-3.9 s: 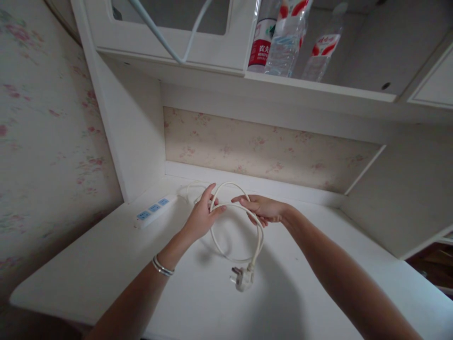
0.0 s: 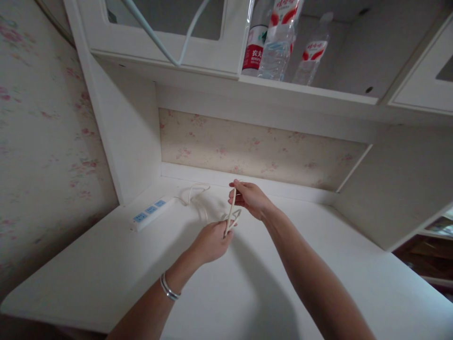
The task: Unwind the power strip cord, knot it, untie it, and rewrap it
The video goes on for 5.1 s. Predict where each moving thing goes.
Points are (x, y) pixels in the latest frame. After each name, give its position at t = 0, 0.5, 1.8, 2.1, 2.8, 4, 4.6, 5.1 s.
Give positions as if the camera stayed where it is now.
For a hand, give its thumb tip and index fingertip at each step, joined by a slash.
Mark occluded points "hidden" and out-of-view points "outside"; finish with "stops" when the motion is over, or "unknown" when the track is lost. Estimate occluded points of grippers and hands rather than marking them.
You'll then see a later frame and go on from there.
white power strip cord with plug: (230, 215) (228, 216) (226, 215) (227, 211) (231, 213) (232, 216) (249, 220) (256, 232)
left hand: (234, 233)/(239, 226) (231, 224)/(233, 228) (221, 213)/(222, 216) unknown
right hand: (233, 182)/(229, 189) (240, 196)/(233, 193) (235, 197)/(232, 196) (237, 208)/(232, 196) (246, 230)/(239, 218) (269, 208)/(260, 215) (316, 217)/(307, 221) (334, 224)/(320, 219)

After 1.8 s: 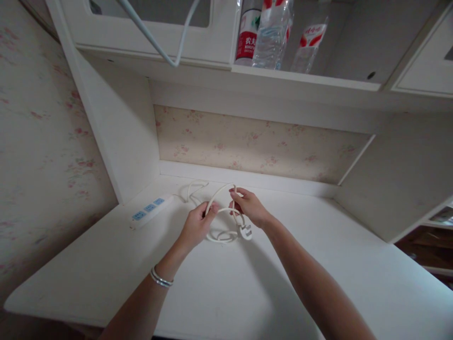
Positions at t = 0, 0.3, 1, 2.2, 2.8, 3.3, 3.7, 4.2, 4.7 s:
white power strip cord with plug: (224, 211) (225, 207) (229, 209) (230, 212) (248, 216) (255, 227) (242, 227) (230, 232) (227, 246)
right hand: (232, 193)/(229, 192) (234, 204)/(230, 192) (244, 225)/(237, 214) (267, 203)/(259, 210) (316, 211)/(307, 215) (334, 217)/(320, 213) (302, 201)/(288, 201) (264, 204)/(256, 195) (230, 194)/(225, 200)

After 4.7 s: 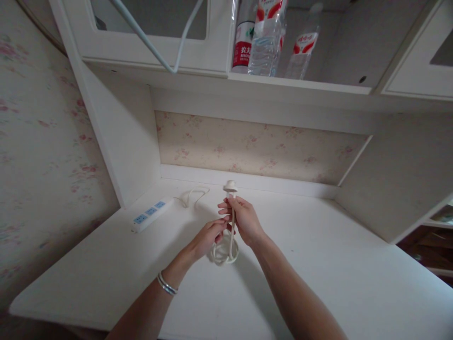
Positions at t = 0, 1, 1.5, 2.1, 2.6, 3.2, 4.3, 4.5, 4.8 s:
white power strip cord with plug: (226, 247) (224, 239) (224, 238) (228, 233) (227, 237) (226, 236) (227, 235) (227, 235) (225, 238)
left hand: (227, 224)/(232, 234) (224, 218)/(227, 220) (221, 217)/(224, 218) (226, 221)/(228, 226) (224, 220)/(226, 227) (226, 221)/(229, 224) (222, 219)/(226, 220) stops
right hand: (229, 196)/(224, 202) (238, 214)/(234, 210) (233, 223)/(229, 216) (240, 216)/(237, 212) (238, 218)/(235, 216) (237, 218)/(234, 214) (239, 218)/(238, 215) (239, 221)/(240, 217) (237, 223)/(238, 216)

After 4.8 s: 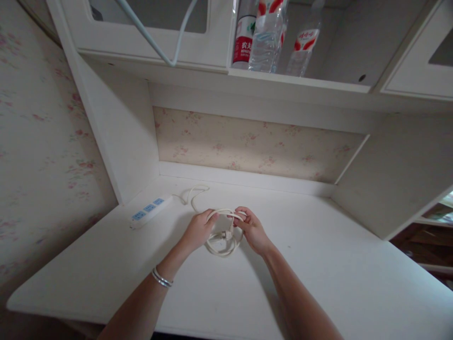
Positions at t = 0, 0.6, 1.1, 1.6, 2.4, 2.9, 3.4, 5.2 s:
white power strip cord with plug: (224, 234) (219, 240) (225, 245) (249, 221) (259, 220) (287, 215) (249, 226) (223, 222)
left hand: (219, 213)/(222, 215) (216, 211)/(218, 215) (220, 214)/(222, 210) (219, 217)/(220, 220) (217, 216)/(212, 223) (214, 220)/(205, 227) (223, 201)/(223, 198) (217, 208)/(220, 202)
right hand: (235, 220)/(237, 213) (228, 228)/(227, 209) (244, 210)/(237, 207) (278, 200)/(273, 203) (313, 205)/(307, 208) (359, 201)/(353, 202) (253, 191)/(246, 197) unknown

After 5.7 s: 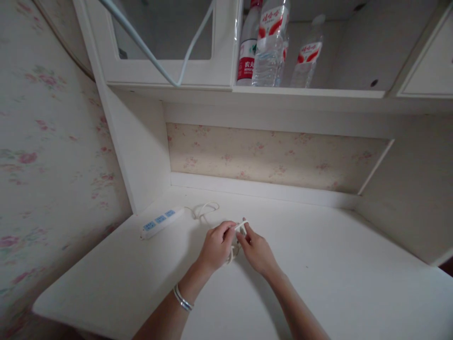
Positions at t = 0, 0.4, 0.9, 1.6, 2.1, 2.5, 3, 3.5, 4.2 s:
white power strip cord with plug: (235, 241) (235, 245) (235, 248) (236, 254) (245, 244) (244, 239) (253, 242) (253, 239) (283, 238)
left hand: (233, 228)/(239, 227) (233, 228)/(238, 226) (232, 228)/(237, 225) (235, 230)/(235, 239) (233, 226)/(230, 242) (234, 228)/(233, 243) (243, 239)/(240, 250) (237, 234)/(234, 241) (233, 243)/(227, 247)
right hand: (241, 233)/(241, 222) (248, 234)/(251, 247) (253, 240)/(246, 233) (280, 237)/(279, 242) (305, 227)/(304, 227) (295, 224)/(287, 213) (264, 222)/(258, 226) (281, 220)/(277, 227) (315, 222)/(306, 225)

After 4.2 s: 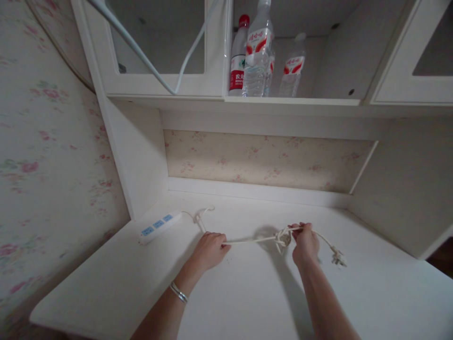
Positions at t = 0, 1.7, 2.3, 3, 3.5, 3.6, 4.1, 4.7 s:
white power strip cord with plug: (278, 238) (249, 264) (233, 254) (234, 258) (231, 259) (231, 259) (235, 263) (231, 263)
left hand: (230, 245)/(225, 249) (248, 247)/(251, 249) (236, 236)/(238, 241) (233, 234)/(240, 235) (234, 235)/(235, 239) (233, 235)/(235, 237) (234, 246)/(235, 232) (236, 243)/(239, 242)
right hand: (308, 221)/(300, 224) (245, 229)/(247, 246) (248, 232)/(247, 226) (250, 238)/(247, 247) (245, 252)/(242, 244) (243, 250)/(237, 242) (249, 239)/(243, 242) (245, 246)/(238, 242)

